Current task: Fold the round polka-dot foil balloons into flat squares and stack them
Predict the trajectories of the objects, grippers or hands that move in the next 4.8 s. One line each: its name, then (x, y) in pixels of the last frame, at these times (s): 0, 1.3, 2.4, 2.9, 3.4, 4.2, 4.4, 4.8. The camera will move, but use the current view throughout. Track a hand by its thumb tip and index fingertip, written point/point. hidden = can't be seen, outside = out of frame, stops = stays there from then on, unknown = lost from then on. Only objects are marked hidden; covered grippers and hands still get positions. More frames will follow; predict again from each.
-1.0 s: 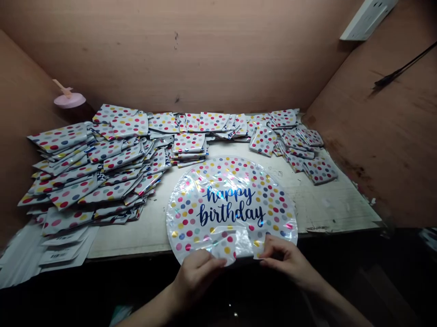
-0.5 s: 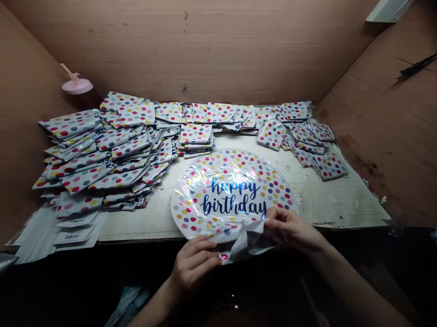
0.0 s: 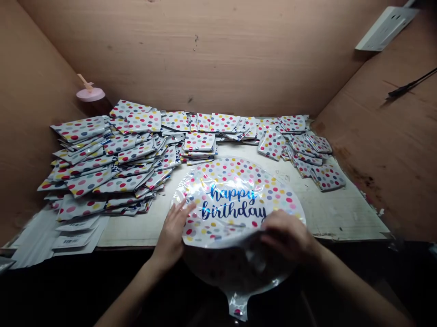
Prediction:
polka-dot foil birthday balloon: (236, 207) (237, 189) (235, 180) (230, 171) (233, 169) outside (263, 212) (237, 225)
left hand: (195, 232)/(196, 220) (190, 204)/(200, 194) (182, 192)/(188, 188) (187, 168)/(181, 163) (236, 170)/(239, 167) (204, 134)/(214, 129) (229, 189)/(243, 186) (221, 226)/(232, 225)
right hand: (266, 234)/(260, 225) (281, 212)/(278, 201) (287, 191)/(282, 190) (271, 163)/(272, 164) (270, 169)/(273, 163) (248, 184)/(256, 167) unknown

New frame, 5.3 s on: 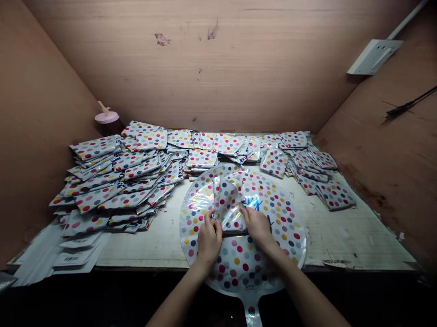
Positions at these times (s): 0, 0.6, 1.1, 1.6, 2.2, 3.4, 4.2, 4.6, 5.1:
polka-dot foil birthday balloon: (231, 207) (224, 210) (228, 233) (226, 219) (224, 216) (251, 151) (256, 139) stops
left hand: (218, 221)/(216, 212) (231, 227)/(230, 208) (219, 250)/(231, 234) (215, 225)/(207, 209) (216, 217)/(219, 207) (240, 159)/(249, 143) (243, 148)/(255, 136) (253, 152)/(260, 138) (254, 150)/(259, 135)
right hand: (243, 208)/(243, 218) (236, 209)/(240, 210) (250, 258)/(239, 245) (238, 209)/(242, 217) (224, 230)/(224, 205) (324, 201)/(335, 184) (270, 146)/(272, 137) (290, 149)/(283, 140) (271, 136)/(275, 129)

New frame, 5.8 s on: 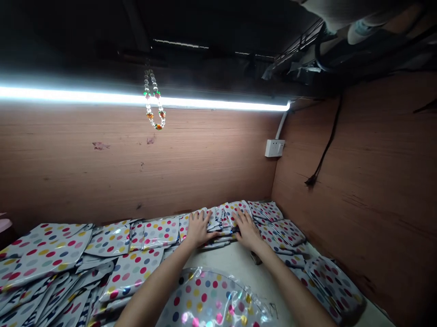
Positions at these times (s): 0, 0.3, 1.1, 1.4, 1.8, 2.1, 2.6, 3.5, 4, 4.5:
polka-dot foil birthday balloon: (217, 221) (214, 222) (193, 230) stops
polka-dot foil birthday balloon: (215, 304) (215, 304) hidden hidden hidden hidden hidden outside outside outside
right hand: (237, 232)/(232, 214) (225, 216)/(225, 211) unknown

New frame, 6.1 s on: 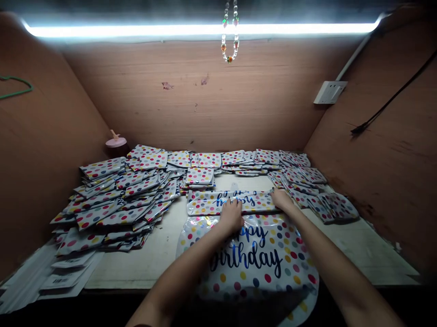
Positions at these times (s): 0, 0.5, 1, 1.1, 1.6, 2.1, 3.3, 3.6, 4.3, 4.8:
polka-dot foil birthday balloon: (232, 203) (251, 172) (253, 285) (245, 271) (232, 241) (225, 232) (234, 258) (236, 255) (237, 239) (231, 235)
left hand: (241, 219)/(243, 203) (233, 166)/(232, 166) (222, 221)/(233, 214) (229, 247)/(241, 245) (217, 261)/(220, 259) (211, 239)/(205, 227) (219, 272)/(228, 268) (218, 258)/(227, 256) (241, 247)/(243, 226) (224, 235)/(217, 219)
right hand: (273, 192)/(276, 192) (237, 218)/(240, 202) unknown

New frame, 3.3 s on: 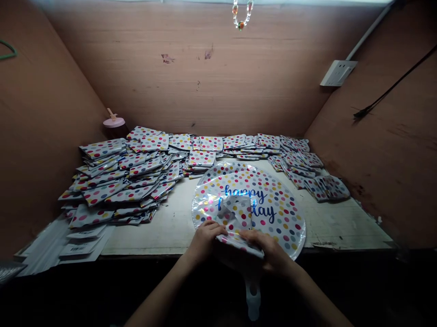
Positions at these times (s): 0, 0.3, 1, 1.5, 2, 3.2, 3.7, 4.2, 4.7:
polka-dot foil birthday balloon: (238, 227) (239, 225) (239, 213) (233, 210) (235, 208) (136, 163) (133, 160) stops
polka-dot foil birthday balloon: (254, 207) (254, 207) (254, 207) (254, 207) (254, 207) (254, 207) (254, 207) (246, 217) (236, 213)
left hand: (223, 240)/(230, 237) (222, 229)/(229, 228) (242, 221)/(244, 203) (226, 210)/(220, 198) (233, 213)/(225, 197) (123, 157)/(119, 157) (124, 152)/(117, 151) (242, 263)/(244, 260) (226, 291)/(230, 290)
right hand: (250, 259)/(243, 243) (250, 250)/(245, 241) (238, 210)/(238, 198) (234, 214)/(237, 199) (238, 213)/(238, 198) unknown

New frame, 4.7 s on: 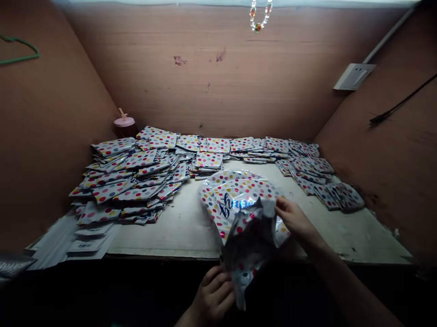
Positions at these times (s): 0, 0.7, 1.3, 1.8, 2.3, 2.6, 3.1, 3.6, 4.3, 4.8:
polka-dot foil birthday balloon: (246, 218) (247, 229) (238, 211) (244, 209) (243, 202) (241, 201) (242, 195) (234, 190) (235, 190) (237, 184)
left hand: (234, 299)/(238, 298) (195, 245)/(207, 239) (192, 207)/(192, 208) (234, 245)/(237, 219) (214, 227)/(220, 206) (191, 213)/(197, 209) (196, 196)/(197, 194) (196, 182)/(194, 183) (238, 210)/(242, 189) (230, 177)/(231, 177)
right hand: (268, 207)/(270, 213) (294, 263)/(278, 244) (282, 206)/(282, 212) (298, 231)/(295, 225) (285, 228)/(273, 222) (296, 225)/(286, 218) (291, 204)/(297, 207) (273, 183)/(274, 185) (280, 180)/(281, 179) (254, 222)/(253, 204)

